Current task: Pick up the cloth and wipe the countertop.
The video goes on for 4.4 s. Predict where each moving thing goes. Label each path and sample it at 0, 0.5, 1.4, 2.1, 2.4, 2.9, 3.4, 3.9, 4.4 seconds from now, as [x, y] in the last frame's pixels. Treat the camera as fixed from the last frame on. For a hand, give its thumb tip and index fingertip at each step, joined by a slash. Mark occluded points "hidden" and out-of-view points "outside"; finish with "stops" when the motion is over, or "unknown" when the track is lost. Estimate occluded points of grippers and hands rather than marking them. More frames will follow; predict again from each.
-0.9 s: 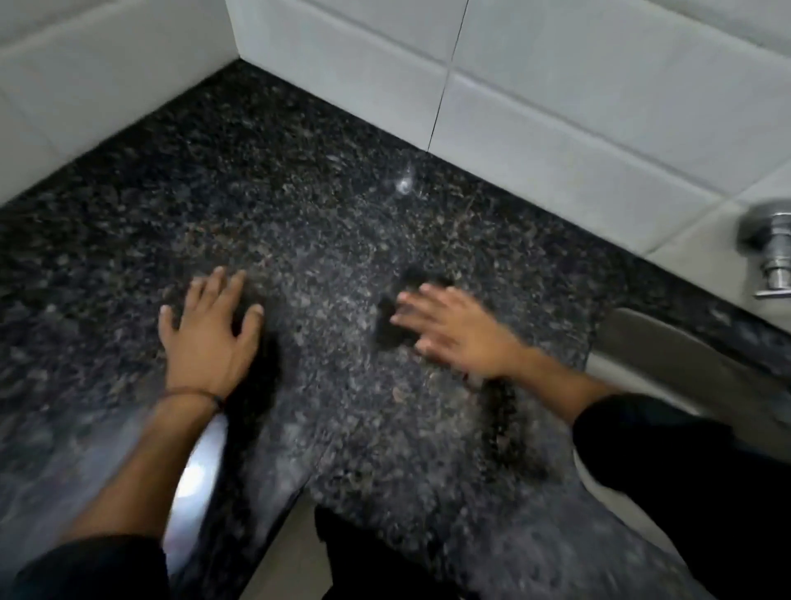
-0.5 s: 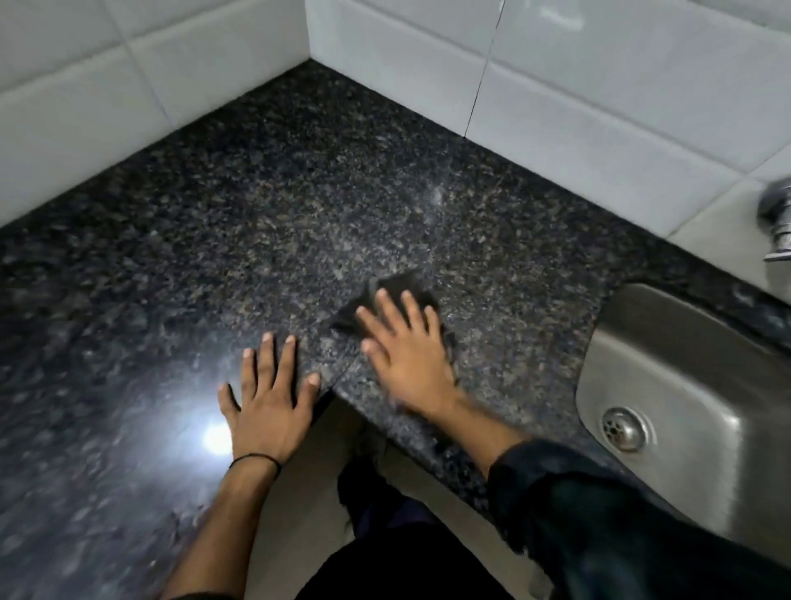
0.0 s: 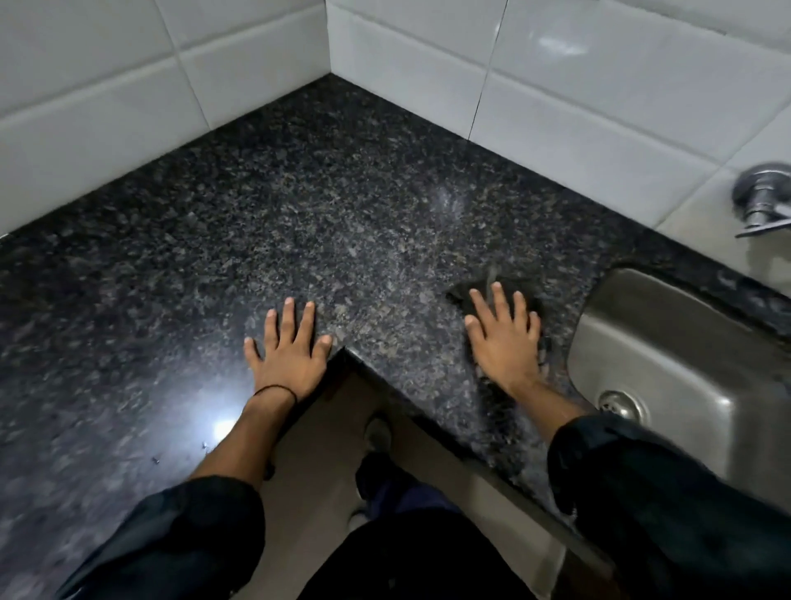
dark grey cloth: [497, 317] [539, 349] [579, 246] [568, 204] [550, 247] [610, 397] [580, 457] [664, 511] [745, 565]
left hand: [327, 334]/[310, 303] [331, 333]/[316, 305] [457, 253]/[443, 233] [461, 251]/[445, 227] [458, 252]/[445, 231] [478, 361]/[480, 328] [483, 382]/[483, 345] [483, 384]/[484, 348] [590, 454]/[586, 424]
right hand: [469, 320]/[475, 293] [510, 351]/[516, 323] [562, 248]/[560, 229] [553, 206]/[547, 188] [527, 248]/[533, 230] [581, 390]/[589, 369] [522, 473]/[534, 433] [620, 489]/[634, 452] [697, 536]/[748, 515]

